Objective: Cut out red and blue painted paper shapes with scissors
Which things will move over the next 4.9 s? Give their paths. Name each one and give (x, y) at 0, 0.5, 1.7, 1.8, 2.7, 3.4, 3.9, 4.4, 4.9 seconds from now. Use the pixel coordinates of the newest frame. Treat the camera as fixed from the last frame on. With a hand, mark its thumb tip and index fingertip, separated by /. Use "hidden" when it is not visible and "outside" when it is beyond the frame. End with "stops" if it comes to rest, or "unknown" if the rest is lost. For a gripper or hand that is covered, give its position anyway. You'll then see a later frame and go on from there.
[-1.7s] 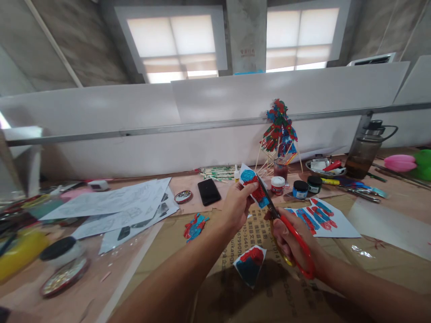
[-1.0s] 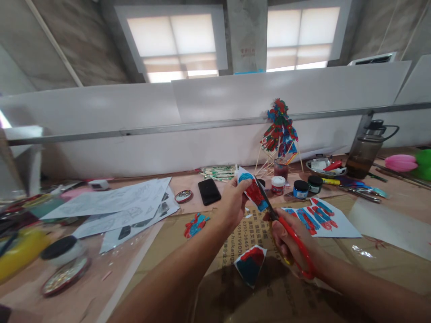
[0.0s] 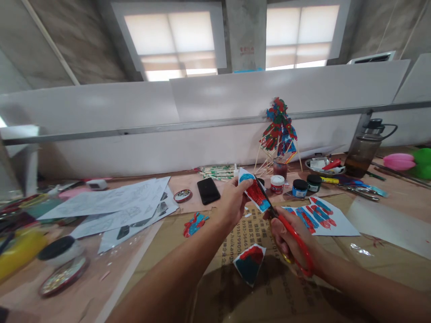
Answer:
long red and blue painted paper piece: (255, 191) (254, 191) (256, 194) (256, 194) (254, 194) (256, 197) stops
left hand: (256, 181)/(252, 182) (257, 181)/(253, 182) (259, 184)/(254, 184) (259, 184)/(255, 184) (258, 184)/(253, 183) (260, 186)/(255, 186) stops
right hand: (269, 217)/(263, 221) (268, 218)/(269, 228) (268, 217)/(269, 226) (268, 217)/(271, 227) (267, 217)/(270, 228) (270, 217)/(271, 226) (271, 217)/(273, 225) (271, 217)/(273, 225) (271, 217)/(268, 222)

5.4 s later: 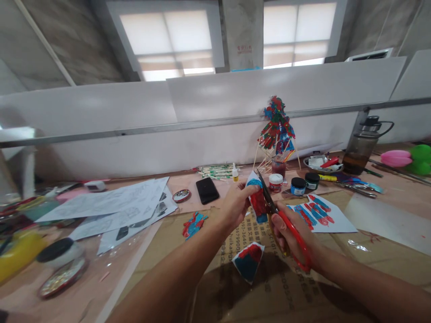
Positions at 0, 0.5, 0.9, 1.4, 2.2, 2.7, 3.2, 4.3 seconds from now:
red-handled scissors: (278, 213) (278, 212) (278, 212) (278, 210) (278, 211) (283, 205) (284, 203) (272, 216)
long red and blue painted paper piece: (257, 198) (255, 199) (253, 198) (254, 200) (249, 197) (256, 185) (256, 181) (243, 189)
left hand: (263, 188)/(261, 188) (262, 188)/(258, 189) (261, 187)/(259, 188) (263, 189)/(261, 191) (260, 188)/(259, 192) (261, 185)/(260, 185) (266, 191)/(262, 187) (259, 188)/(254, 194)
right hand: (269, 217)/(268, 220) (267, 217)/(274, 223) (268, 215)/(270, 220) (268, 214)/(269, 219) (268, 214)/(266, 218) (275, 204)/(273, 211) (274, 205)/(274, 213) (267, 217)/(263, 222)

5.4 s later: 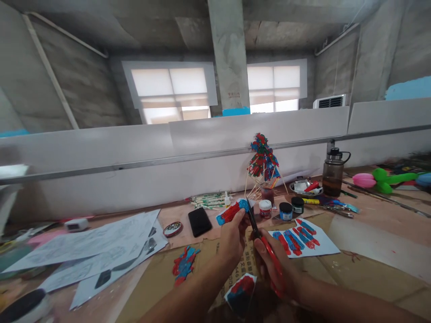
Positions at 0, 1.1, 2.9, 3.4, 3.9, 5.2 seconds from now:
red-handled scissors: (259, 237) (236, 201) (237, 198) (237, 202) stops
long red and blue painted paper piece: (231, 213) (213, 181) stops
left hand: (247, 210)/(244, 215) (224, 178)/(224, 185) (224, 178)/(222, 186) unknown
right hand: (253, 238)/(251, 241) (226, 205)/(228, 207) (229, 201)/(227, 201) (227, 204)/(224, 194) (229, 204)/(226, 199) (229, 204)/(227, 197)

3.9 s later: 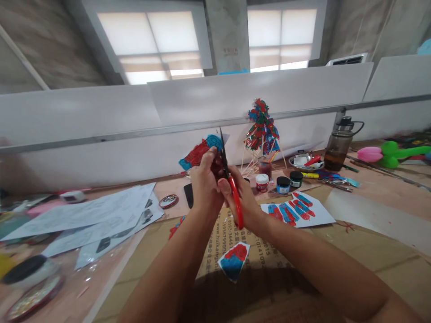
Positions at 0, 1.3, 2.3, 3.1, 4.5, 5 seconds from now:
left hand: (214, 148)/(215, 159) (218, 149)/(216, 155) (222, 150)/(223, 161) (223, 150)/(223, 161) (224, 151)/(221, 158) (221, 153)/(219, 157)
right hand: (218, 180)/(216, 174) (218, 179)/(217, 171) (226, 177)/(224, 180) (226, 177)/(223, 176) stops

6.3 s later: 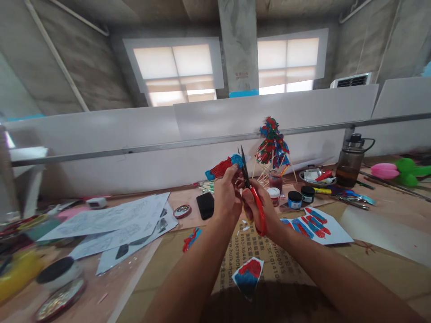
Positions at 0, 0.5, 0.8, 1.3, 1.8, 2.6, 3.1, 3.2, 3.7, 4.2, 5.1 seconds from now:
left hand: (238, 167)/(237, 173) (238, 167)/(236, 172) (238, 167)/(236, 173) (236, 167)/(234, 171) (236, 167)/(233, 172) (230, 163)/(227, 169) (233, 162)/(230, 171) (234, 162)/(231, 171) (236, 163)/(233, 173) (236, 165)/(232, 173) (235, 164)/(231, 169)

